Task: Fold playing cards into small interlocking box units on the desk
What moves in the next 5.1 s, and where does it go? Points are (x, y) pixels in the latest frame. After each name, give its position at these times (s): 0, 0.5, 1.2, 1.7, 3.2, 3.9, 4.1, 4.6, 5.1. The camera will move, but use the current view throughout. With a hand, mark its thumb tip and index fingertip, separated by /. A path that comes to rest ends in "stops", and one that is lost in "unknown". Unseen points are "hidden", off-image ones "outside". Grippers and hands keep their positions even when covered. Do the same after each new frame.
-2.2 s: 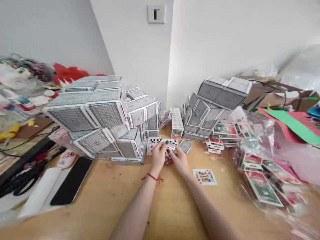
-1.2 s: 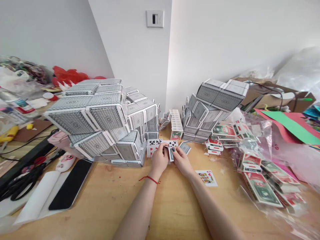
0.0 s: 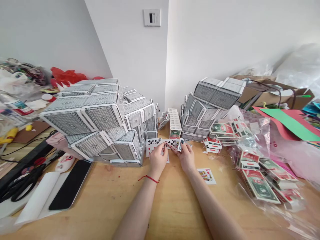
folded grey-backed card unit: (180, 145) (180, 145) (172, 147) (172, 149) (172, 144) (174, 147) stops
left hand: (165, 148)/(166, 143) (172, 151)/(171, 148) (172, 155)/(172, 157) (172, 158)/(171, 159) (170, 149)/(169, 147) (174, 156)/(172, 143) (170, 154)/(171, 142) (167, 154)/(171, 142) (167, 154)/(172, 143)
right hand: (183, 144)/(183, 145) (183, 144)/(183, 144) (175, 147)/(176, 143) (174, 149)/(172, 144) (172, 151)/(177, 139) (176, 149)/(174, 140) (177, 147)/(173, 141) (176, 148)/(171, 145) (176, 148)/(173, 144)

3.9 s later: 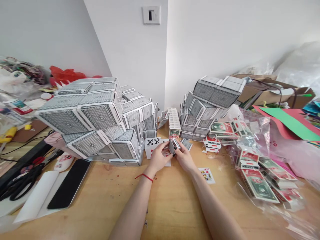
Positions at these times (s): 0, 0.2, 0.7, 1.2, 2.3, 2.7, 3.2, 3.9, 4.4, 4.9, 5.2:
folded grey-backed card unit: (173, 146) (171, 146) (170, 147) (171, 147) (172, 145) (168, 147) (181, 145) stops
red hearts playing card: hidden hidden hidden hidden hidden (164, 160) (164, 160) (164, 154) (162, 143) (157, 142) (159, 141)
left hand: (173, 155)/(171, 142) (169, 154)/(170, 141) (166, 153)/(170, 142) (166, 154)/(171, 142) (170, 153)/(172, 140) (164, 145)/(163, 152) (151, 141)/(155, 151) (155, 143)/(159, 148) (157, 143)/(156, 142) (154, 141)/(153, 145) (155, 142)/(154, 144)
right hand: (175, 148)/(173, 140) (176, 146)/(172, 140) (175, 147)/(170, 145) (175, 147)/(172, 144) (176, 147)/(174, 144) (172, 150)/(174, 155) (183, 144)/(183, 152) (168, 153)/(171, 153) (169, 151)/(169, 147) (164, 156)/(167, 144) (168, 153)/(171, 147)

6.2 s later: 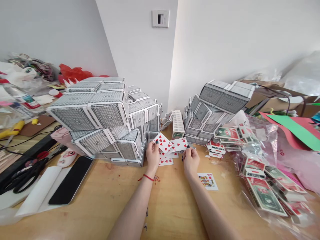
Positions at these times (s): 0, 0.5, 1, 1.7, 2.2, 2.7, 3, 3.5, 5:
red hearts playing card: (163, 143) (171, 147) (171, 148) (173, 149) (173, 149) (174, 150) (174, 149) (174, 151) (171, 152)
left hand: (158, 144)/(159, 146) (164, 147)/(164, 147) (163, 146)/(162, 147) (167, 148)/(167, 147) (167, 148)/(167, 149) (168, 148)/(167, 151) (165, 147)/(165, 152) (168, 150)/(170, 151) (165, 147)/(165, 155)

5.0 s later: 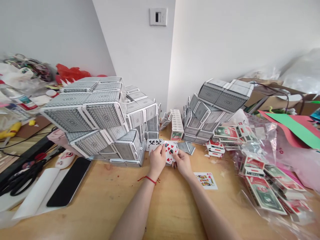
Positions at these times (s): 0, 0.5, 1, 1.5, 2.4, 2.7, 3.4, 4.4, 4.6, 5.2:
left hand: (164, 147)/(164, 155) (162, 146)/(163, 152) (163, 146)/(165, 149) (170, 151)/(170, 153) (171, 153)/(173, 155) (167, 150)/(169, 152) (168, 150)/(169, 154) (172, 150)/(173, 150) (171, 149)/(170, 145) (166, 146)/(168, 145)
right hand: (172, 151)/(172, 156) (173, 152)/(172, 157) (173, 152)/(170, 154) (176, 153)/(174, 156) (180, 149)/(179, 153) (177, 151)/(176, 151) (175, 152)/(174, 152) (173, 151)/(175, 157) (168, 156)/(169, 156) (174, 152)/(176, 153)

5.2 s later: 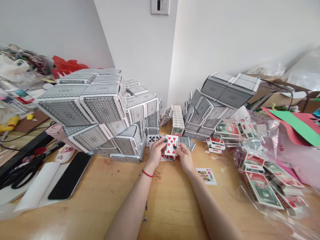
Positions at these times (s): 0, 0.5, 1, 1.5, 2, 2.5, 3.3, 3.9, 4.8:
red hearts playing card: (171, 145) (171, 147) (172, 149) (170, 151) (170, 153) (167, 156) (169, 152) (169, 153) (167, 152)
left hand: (166, 142)/(169, 141) (168, 146)/(169, 142) (168, 145)/(170, 144) (165, 146)/(168, 144) (166, 146)/(169, 146) (164, 148)/(168, 147) (170, 146)/(170, 148) (170, 145)/(170, 151) (166, 144)/(165, 151)
right hand: (174, 149)/(176, 149) (176, 147)/(176, 144) (177, 146)/(177, 145) (176, 147)/(176, 145) (177, 149)/(176, 147) (172, 149)/(172, 153) (170, 150)/(170, 150) (171, 149)/(171, 152) (171, 151)/(168, 149)

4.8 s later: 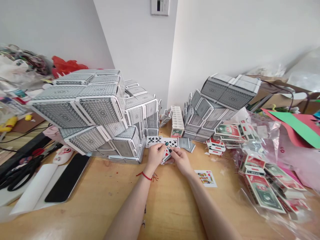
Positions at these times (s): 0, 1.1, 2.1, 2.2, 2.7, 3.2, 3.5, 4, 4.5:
red hearts playing card: (166, 153) (173, 151) (171, 143) (172, 147) (171, 151) (173, 148) (172, 149) (171, 143) (170, 147)
left hand: (166, 146)/(165, 153) (170, 149)/(172, 148) (164, 146)/(168, 143) (165, 148)/(170, 145) (167, 148)/(171, 147) (170, 147)/(170, 144) (170, 149)/(172, 149) (166, 144)/(163, 145) (166, 145)/(166, 144)
right hand: (170, 152)/(168, 151) (177, 148)/(175, 148) (173, 149)/(176, 145) (175, 149)/(180, 138) (176, 150)/(173, 147) (177, 147)/(179, 147) (179, 147)/(181, 148) (174, 149)/(174, 149) (173, 150)/(172, 147)

